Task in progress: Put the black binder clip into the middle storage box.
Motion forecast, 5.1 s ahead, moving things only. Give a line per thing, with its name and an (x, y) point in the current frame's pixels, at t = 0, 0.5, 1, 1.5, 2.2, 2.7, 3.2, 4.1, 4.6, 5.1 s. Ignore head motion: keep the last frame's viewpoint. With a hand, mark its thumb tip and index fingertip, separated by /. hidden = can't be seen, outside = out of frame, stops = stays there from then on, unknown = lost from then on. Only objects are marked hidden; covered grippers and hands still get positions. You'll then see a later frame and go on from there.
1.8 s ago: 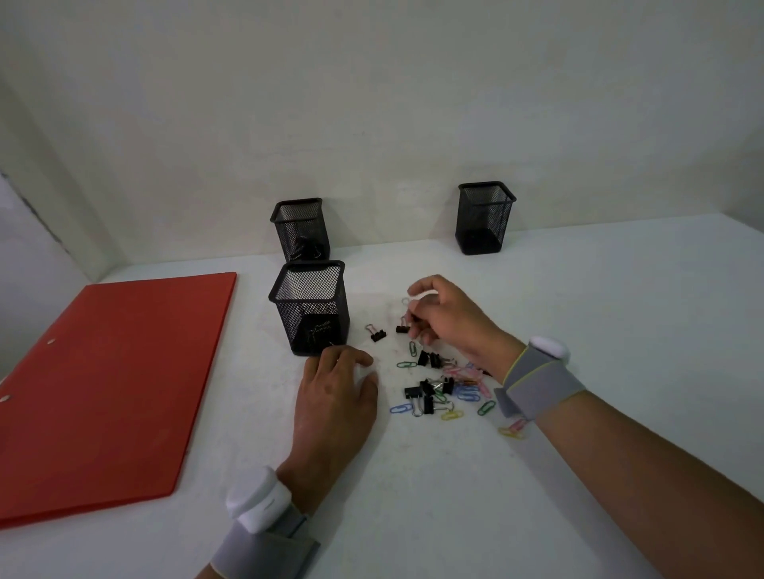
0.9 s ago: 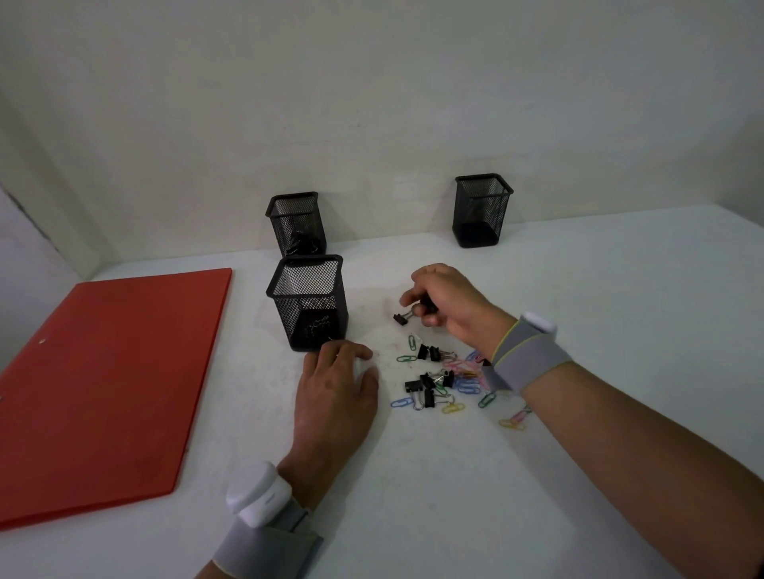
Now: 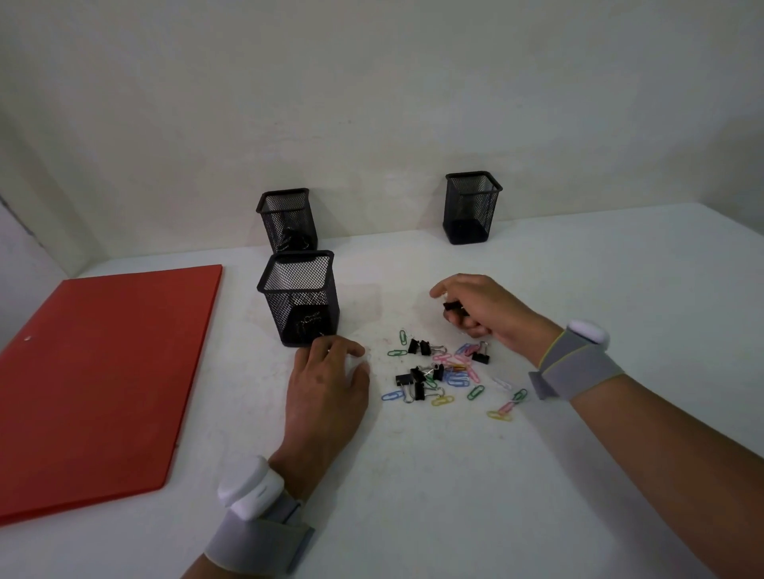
small bunch of black binder clips: (454, 307) (417, 346) (375, 239) hidden hidden hidden hidden hidden hidden hidden
handful of black binder clips: (415, 378) (415, 378) (415, 378) (415, 378) (415, 378) (407, 366) (483, 349) (479, 348) (473, 359) (486, 343)
left hand: (362, 360)/(359, 345) (361, 362)/(357, 349) (362, 362)/(358, 351) (362, 361)/(360, 350) (430, 392)/(408, 356) (422, 363)/(413, 351) (438, 358)/(423, 342) (430, 349)/(422, 338) (448, 345)/(436, 329) (416, 349)/(412, 333)
right hand: (451, 297)/(434, 301) (415, 349)/(431, 345) (329, 249)/(349, 252) (255, 247)/(278, 232) (348, 230)/(345, 243) (469, 309)/(456, 315) (487, 306)/(469, 317) (478, 313)/(466, 324) (465, 320)/(449, 337) (486, 312)/(467, 320)

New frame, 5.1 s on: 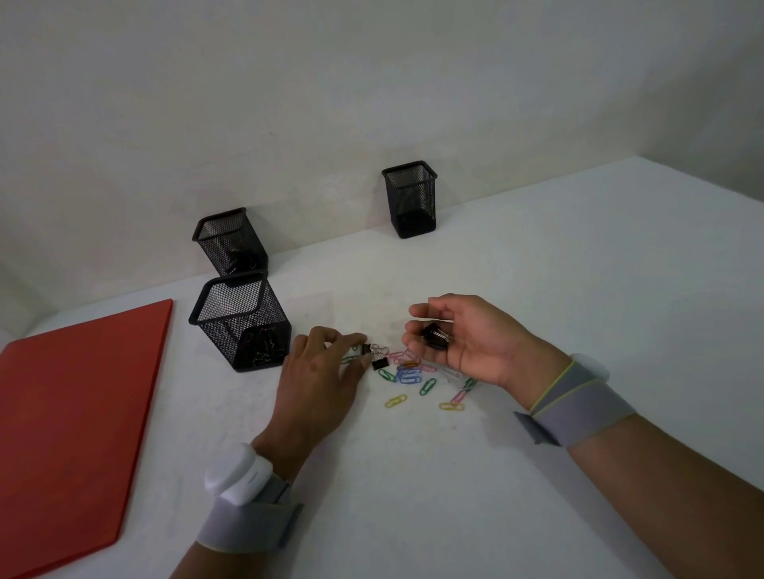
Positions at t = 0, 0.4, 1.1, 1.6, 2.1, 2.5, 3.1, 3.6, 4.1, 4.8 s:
black mesh storage box: (242, 321) (242, 321) (242, 321) (242, 321) (242, 321) (242, 321) (242, 321) (242, 321) (264, 306) (318, 231)
handful of black binder clips: (434, 335) (426, 345) (345, 255) (216, 274) hidden hidden hidden hidden hidden hidden
black binder clip: (380, 363) (380, 363) (380, 363) (380, 363) (369, 355) (361, 348) (348, 336) (211, 277) hidden hidden
black binder clip: (431, 357) (431, 357) (431, 357) (431, 357) (431, 357) (431, 357) (428, 347) (230, 269) hidden hidden
left hand: (365, 353)/(362, 338) (389, 330)/(385, 312) (353, 352)/(356, 345) (352, 349)/(357, 349) (381, 359)/(381, 341) (377, 363)/(382, 358) (345, 340)/(348, 326) (209, 287)/(208, 274) (253, 321)/(263, 312) (315, 261)/(292, 237)
right hand: (426, 305)/(408, 316) (413, 308)/(395, 326) (329, 247)/(316, 239) (220, 284)/(221, 284) (197, 297)/(175, 279) (330, 298)/(314, 297) (422, 363)/(419, 350) (225, 287)/(211, 268) (269, 322)/(290, 282) (340, 254)/(341, 236)

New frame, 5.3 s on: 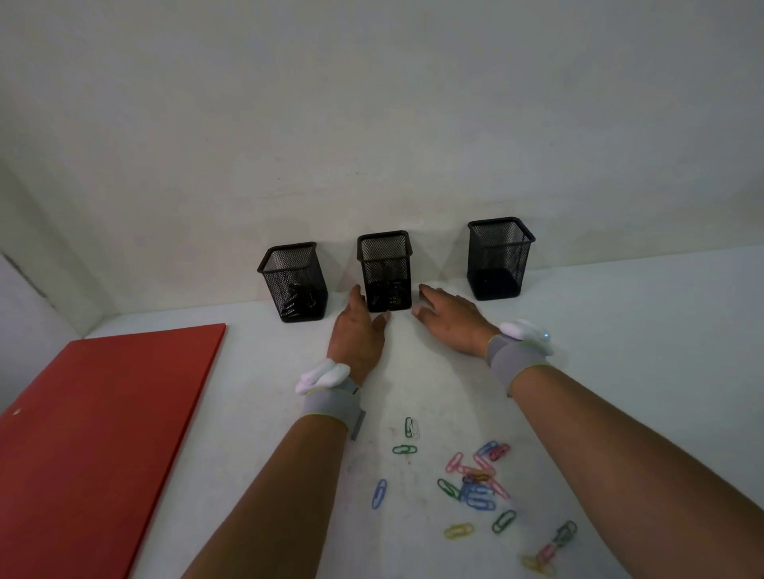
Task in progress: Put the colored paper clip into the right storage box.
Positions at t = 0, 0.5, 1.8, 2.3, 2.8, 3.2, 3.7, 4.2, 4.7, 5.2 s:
black mesh storage box: (498, 258) (498, 258) (462, 376) (450, 381) stops
bunch of colored paper clips: (476, 475) (476, 475) (476, 475) (465, 470) (458, 453) (452, 435) (463, 321) hidden hidden hidden
left hand: (386, 312)/(361, 290) (467, 328)/(450, 306) (444, 435)/(426, 372) (479, 501)/(465, 447) (459, 468)/(452, 450) (445, 454)/(442, 429) (451, 329)/(450, 314) (431, 320)/(434, 306) (361, 403)/(368, 396) (251, 420)/(293, 407)
right hand: (414, 306)/(419, 285) (527, 322)/(524, 299) (490, 451)/(488, 371) (485, 466)/(472, 449) (501, 388)/(500, 404) (447, 315)/(435, 294) (537, 383)/(517, 378) (490, 517)/(473, 483) (475, 372)/(462, 376) (419, 334)/(392, 332)

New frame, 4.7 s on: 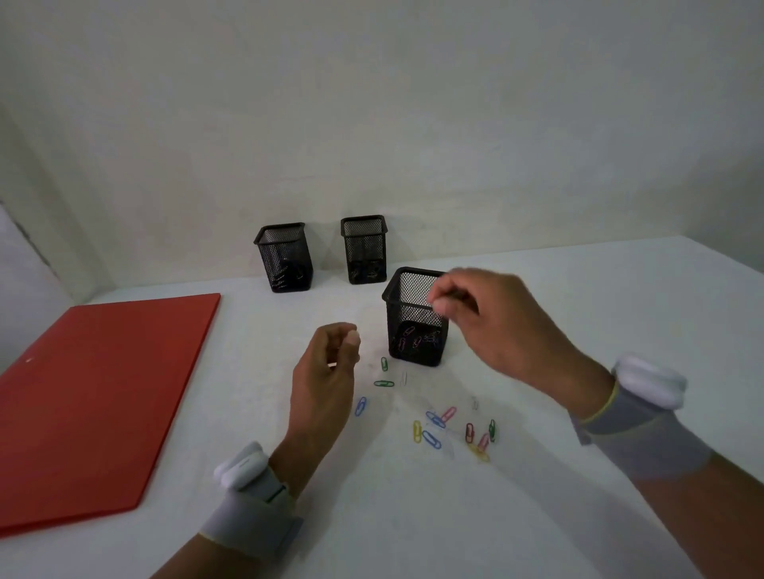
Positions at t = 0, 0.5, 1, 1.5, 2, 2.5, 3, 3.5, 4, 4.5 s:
white paper clip: (403, 377) (403, 377) (371, 389) (336, 402) (303, 413) (320, 419) (318, 416) (328, 420) (327, 417) (333, 420)
blue paper clip: (361, 406) (361, 406) hidden hidden hidden (319, 404) (313, 403) (325, 406) (323, 405) (331, 407)
green paper clip: (383, 383) (383, 383) (383, 383) (383, 383) (383, 383) (383, 383) (364, 386) (343, 390) (324, 392) (334, 396)
green paper clip: (384, 364) (384, 364) (384, 364) (384, 364) (384, 364) (384, 364) (384, 364) (384, 363) (383, 363) (335, 398)
left hand: (349, 331)/(354, 328) (259, 346)/(291, 342) (251, 346)/(298, 341) (274, 352)/(346, 357) (256, 358)/(312, 350) (280, 358)/(344, 358) (271, 360)/(330, 356) (285, 357)/(349, 360) (283, 358)/(344, 360) (300, 353)/(361, 365)
right hand: (434, 297)/(426, 300) (394, 273)/(374, 273) (320, 416)/(317, 421) (314, 379)/(310, 383) (357, 405)/(356, 411) (353, 349)/(344, 353) (384, 384)/(382, 390) (328, 351)/(325, 358) (381, 361)/(376, 356) (341, 355)/(340, 366)

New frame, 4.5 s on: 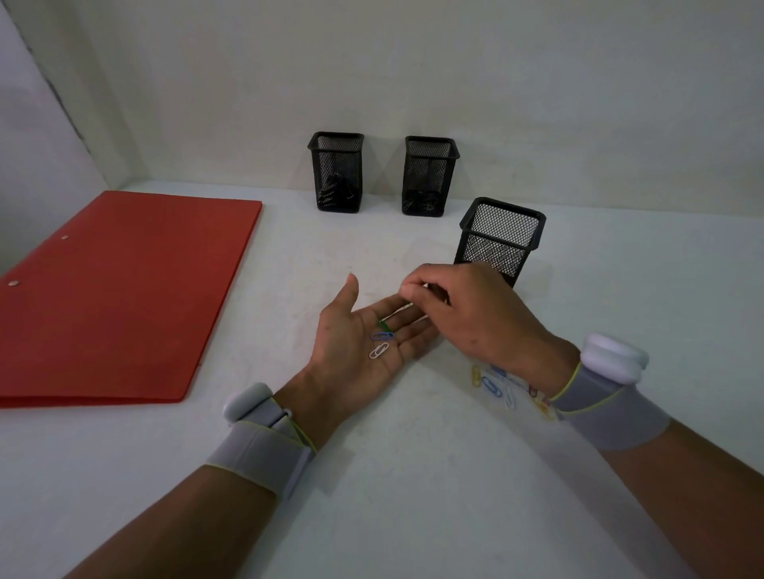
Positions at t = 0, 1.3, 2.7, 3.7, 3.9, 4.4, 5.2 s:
yellow paper clip: (476, 376) (382, 340) hidden hidden hidden hidden hidden
left hand: (358, 274)/(419, 298) (395, 291)/(434, 300) (435, 185)/(465, 215) (413, 240)/(440, 267) stops
right hand: (407, 281)/(401, 294) (417, 302)/(410, 309) (567, 357)/(548, 370) (550, 336)/(553, 345) (559, 331)/(548, 323) (547, 308)/(559, 342) (527, 249)/(543, 263)

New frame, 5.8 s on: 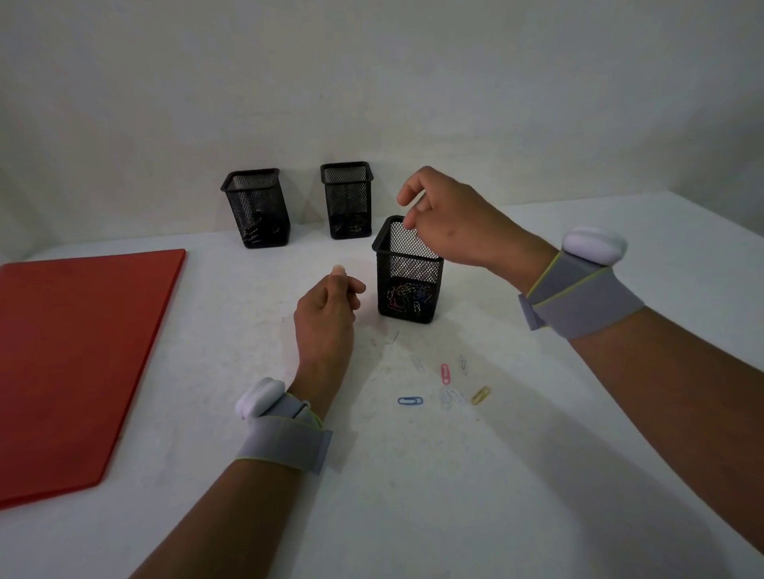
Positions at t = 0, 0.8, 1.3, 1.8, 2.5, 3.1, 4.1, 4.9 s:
left hand: (337, 267)/(367, 292) (388, 318)/(388, 319) (403, 339)/(399, 342) (410, 280)/(408, 272) (403, 281)/(406, 265) (427, 364)/(424, 360) (398, 216)/(404, 217) (463, 405)/(450, 386)
right hand: (425, 215)/(401, 202) (460, 344)/(445, 337) (441, 376)/(448, 380) (453, 301)/(452, 308) (462, 316)/(460, 317) (453, 377)/(459, 377) (446, 217)/(423, 219) (470, 382)/(475, 384)

